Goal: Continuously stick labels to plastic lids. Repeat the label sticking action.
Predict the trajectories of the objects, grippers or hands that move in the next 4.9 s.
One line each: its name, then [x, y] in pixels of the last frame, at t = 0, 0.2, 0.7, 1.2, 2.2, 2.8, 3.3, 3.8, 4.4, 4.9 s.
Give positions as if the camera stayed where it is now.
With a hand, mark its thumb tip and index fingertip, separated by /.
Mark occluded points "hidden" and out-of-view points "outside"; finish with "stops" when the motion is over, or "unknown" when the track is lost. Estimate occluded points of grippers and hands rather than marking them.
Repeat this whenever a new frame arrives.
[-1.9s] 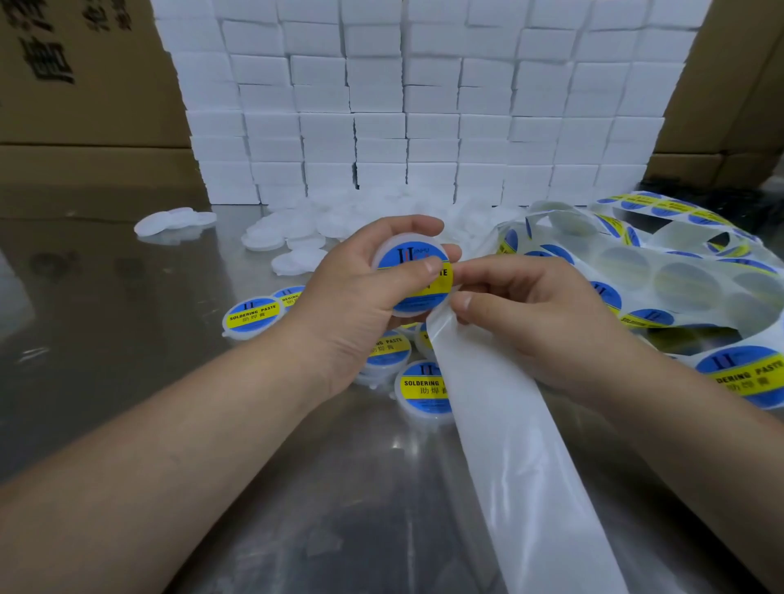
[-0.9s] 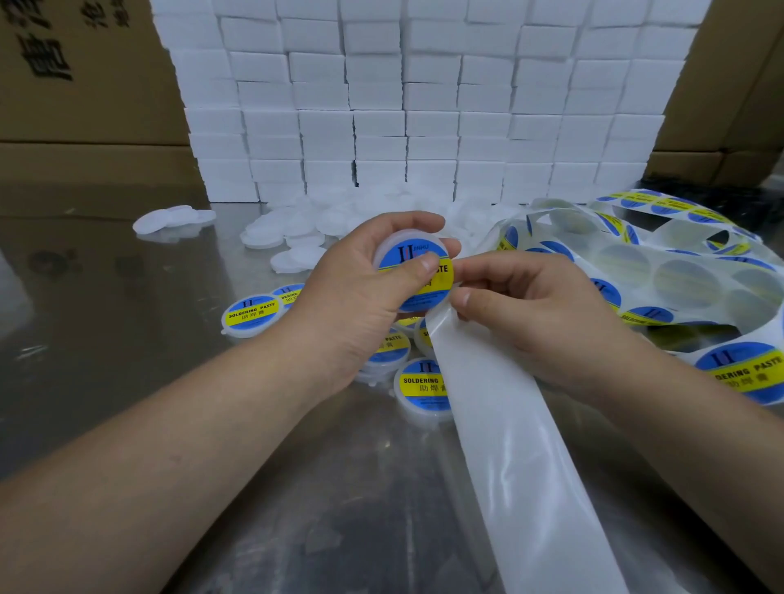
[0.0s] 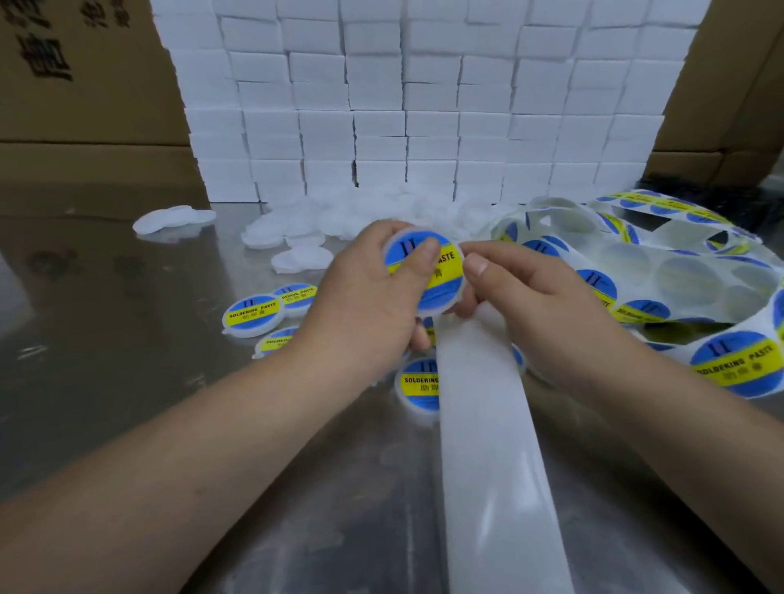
long white backing strip with round labels: [480, 367] [482, 371] [480, 376] [477, 343] [476, 322] [507, 325] [490, 307] [476, 310] [477, 328] [478, 346]
round white plastic lid: [423, 271] [432, 287] [435, 292] [384, 315] hidden [389, 326] stops
round blue and yellow label: [424, 271] [432, 286] [435, 291] [389, 314] hidden [391, 323] stops
round white plastic lid: hidden hidden hidden hidden hidden hidden hidden [386, 192] [406, 223] [413, 263]
round blue and yellow label: hidden hidden hidden hidden hidden [522, 229] [509, 232] [503, 232] [481, 231] [469, 263]
left hand: [430, 230]/[433, 243] [431, 236]/[442, 263] [433, 229]/[428, 277] [351, 284]/[357, 283] [435, 283]/[471, 220] [397, 244]/[424, 237] [379, 255]/[372, 238] [379, 185]/[372, 196] [430, 221]/[445, 170] [465, 291]/[453, 257]
right hand: [443, 255]/[428, 271] [429, 282]/[444, 302] [449, 259]/[453, 310] [473, 282]/[448, 266] [540, 188]/[477, 245] [502, 265]/[476, 236] [505, 287]/[468, 240] [495, 288]/[480, 250] [486, 269]/[471, 279] [477, 281]/[456, 282]

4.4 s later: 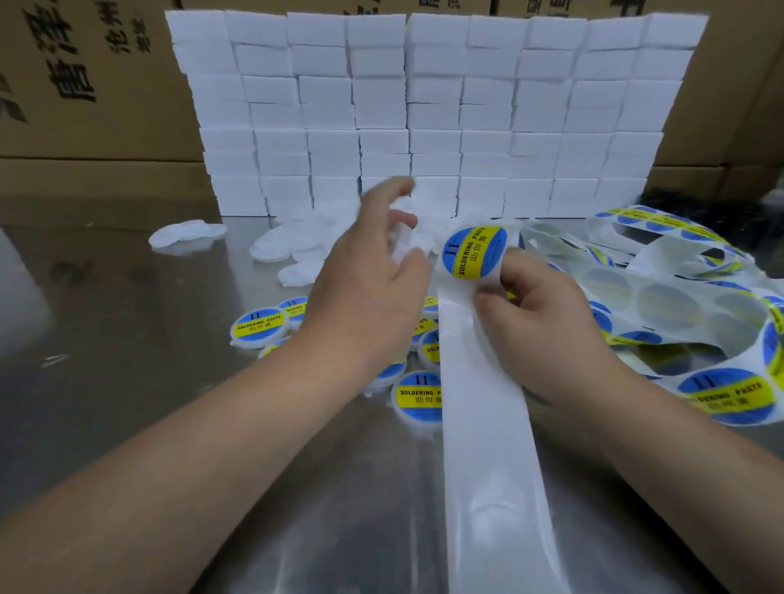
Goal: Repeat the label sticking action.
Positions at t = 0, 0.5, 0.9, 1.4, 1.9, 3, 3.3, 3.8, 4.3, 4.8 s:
long white backing strip with round labels: [470, 343] [471, 360] [470, 348] [494, 335] [475, 346] [466, 368] [472, 375] stops
round white plastic lid: [402, 245] [408, 282] [363, 264] [359, 267] [369, 269] [393, 252] [405, 270] [409, 276] [412, 280] [413, 282]
round blue and yellow label: [474, 251] [462, 282] [419, 246] [421, 243] [435, 257] [414, 306] [415, 291] stops
left hand: [424, 243]/[438, 196] [457, 308]/[448, 276] [396, 234]/[402, 246] [396, 235]/[401, 261] [416, 248]/[407, 249] [383, 227]/[409, 202] [396, 243]/[432, 225] [433, 276]/[441, 227] [434, 279]/[443, 235] [433, 279]/[445, 235]
right hand: [479, 287]/[465, 296] [471, 298]/[451, 299] [472, 309]/[448, 317] [524, 258]/[552, 180] [491, 299]/[447, 310] [434, 301]/[428, 322] [436, 300]/[429, 308] [438, 304]/[419, 302] [430, 305]/[422, 308] [444, 307]/[421, 310]

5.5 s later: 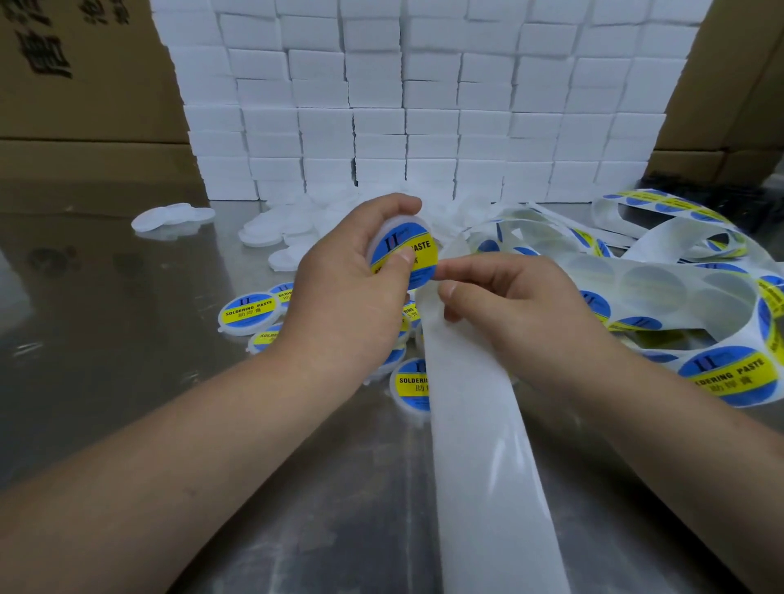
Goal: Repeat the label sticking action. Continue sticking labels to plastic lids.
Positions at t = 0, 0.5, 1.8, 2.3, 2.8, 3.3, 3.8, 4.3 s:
long white backing strip with round labels: [466, 361] [482, 348] [476, 347] [442, 334] [457, 344] [421, 314] [506, 326] [511, 323]
round white plastic lid: [402, 252] [383, 245] [402, 328] [405, 343] stops
round blue and yellow label: [405, 255] [384, 245] [408, 327] [406, 339] stops
round blue and yellow label: hidden hidden hidden hidden hidden [466, 225] [521, 226] [526, 232]
left hand: [412, 241]/[440, 204] [398, 221]/[409, 189] [397, 253]/[388, 290] [414, 212]/[453, 239] [436, 226]/[445, 220] [415, 225]/[439, 220] [441, 255]/[466, 263] [355, 226]/[364, 199]
right hand: [427, 280]/[414, 296] [453, 252]/[456, 292] [471, 246]/[451, 287] [454, 292]/[422, 278] [460, 298]/[425, 326] [487, 216]/[472, 290] [523, 263]/[494, 190] [545, 261]/[547, 161]

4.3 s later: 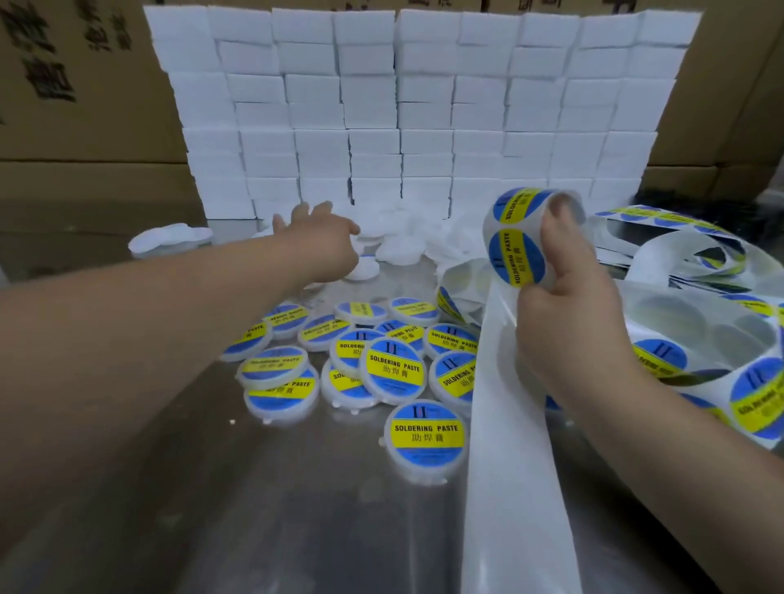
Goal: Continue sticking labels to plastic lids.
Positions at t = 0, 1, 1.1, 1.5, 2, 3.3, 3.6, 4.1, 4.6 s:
long white backing strip with round labels: [502, 349] [460, 347] [446, 353] [471, 381] [476, 392] [475, 368] [486, 373] [489, 375] [498, 381]
round white plastic lid: hidden [363, 259] [372, 267] [410, 296] [409, 311] [305, 257] [329, 267] [349, 272] [345, 266]
round blue and yellow label: [516, 257] [469, 259] [466, 257] [463, 253] [455, 291] [364, 230] [402, 246] [437, 262] [452, 265]
left hand: [349, 248]/[358, 220] [338, 221]/[373, 211] [395, 227]/[404, 256] [433, 288]/[441, 239] [464, 310]/[440, 280] [328, 224]/[337, 258] [360, 226]/[351, 274] [406, 252]/[357, 268] [380, 266]/[337, 239]
right hand: [536, 286]/[534, 188] [473, 284]/[457, 273] [461, 293]/[446, 260] [471, 305]/[452, 293] [463, 310]/[426, 311] [477, 281]/[513, 183] [506, 282]/[451, 236] [492, 246]/[456, 297] [468, 264]/[464, 281]

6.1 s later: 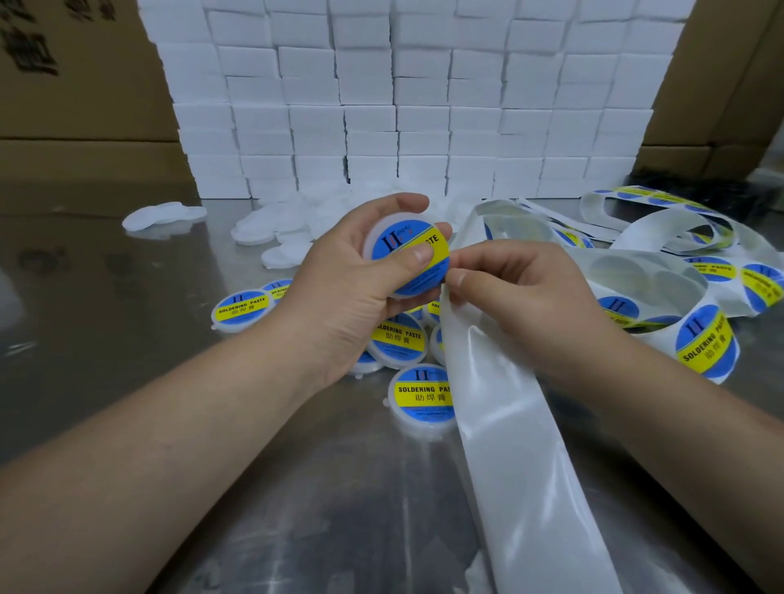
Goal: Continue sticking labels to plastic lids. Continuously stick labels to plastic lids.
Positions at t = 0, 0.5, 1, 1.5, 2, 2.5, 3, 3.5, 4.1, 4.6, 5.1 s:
long white backing strip with round labels: [488, 361] [485, 359] [473, 362] [484, 356] [477, 367] [485, 357] [481, 349] [443, 324] [475, 326] [505, 321] [494, 311]
round white plastic lid: [404, 254] [403, 256] [393, 248] [416, 259] [430, 277] [409, 285] [393, 308] stops
round blue and yellow label: [410, 257] [408, 260] [396, 252] [417, 260] [430, 275] [413, 283] [390, 306] stops
left hand: [440, 245]/[433, 203] [435, 243]/[436, 207] [412, 231]/[434, 202] [432, 231]/[430, 226] [432, 220]/[452, 237] [409, 229]/[409, 269] [376, 259]/[375, 228] [444, 261]/[466, 232] [458, 310]/[503, 282] [421, 225]/[445, 236] [312, 249]/[296, 234]
right hand: [442, 276]/[414, 276] [440, 276]/[413, 275] [423, 275]/[411, 280] [457, 244]/[449, 275] [446, 258]/[459, 288] [475, 231]/[455, 293] [464, 245]/[453, 272] [478, 255]/[451, 209] [481, 241]/[482, 257] [506, 258]/[484, 236] [499, 268]/[473, 241]

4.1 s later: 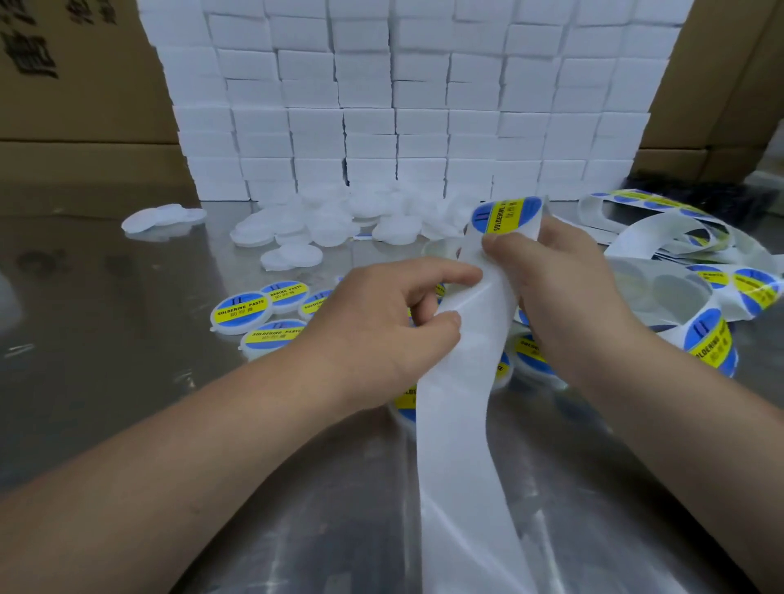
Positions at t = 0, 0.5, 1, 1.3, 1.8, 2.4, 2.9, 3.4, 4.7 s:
long white backing strip with round labels: [472, 328] [502, 324] [491, 313] [488, 314] [488, 316] [476, 338] [483, 366] [475, 346] [488, 349]
round white plastic lid: [300, 255] [300, 255] [296, 258] [307, 251] [338, 217] [419, 244] [408, 263] [325, 231] [369, 255]
round blue and yellow label: [506, 216] [517, 212] [503, 218] [498, 221] [502, 216] [466, 219] [452, 262] [374, 205] [442, 248]
left hand: [455, 312]/[500, 286] [419, 228]/[442, 240] [311, 252]/[295, 237] [326, 244]/[309, 218] [332, 198]/[327, 204] [433, 226]/[470, 212] [455, 295]/[433, 264] [360, 193]/[365, 226] [428, 264]/[392, 234]
right hand: [479, 244]/[479, 260] [503, 261]/[481, 239] [496, 271]/[470, 244] [489, 269]/[466, 241] [494, 263]/[488, 219] [482, 257]/[481, 276] [462, 272]/[435, 278] [457, 267]/[449, 252] [465, 241]/[460, 266]

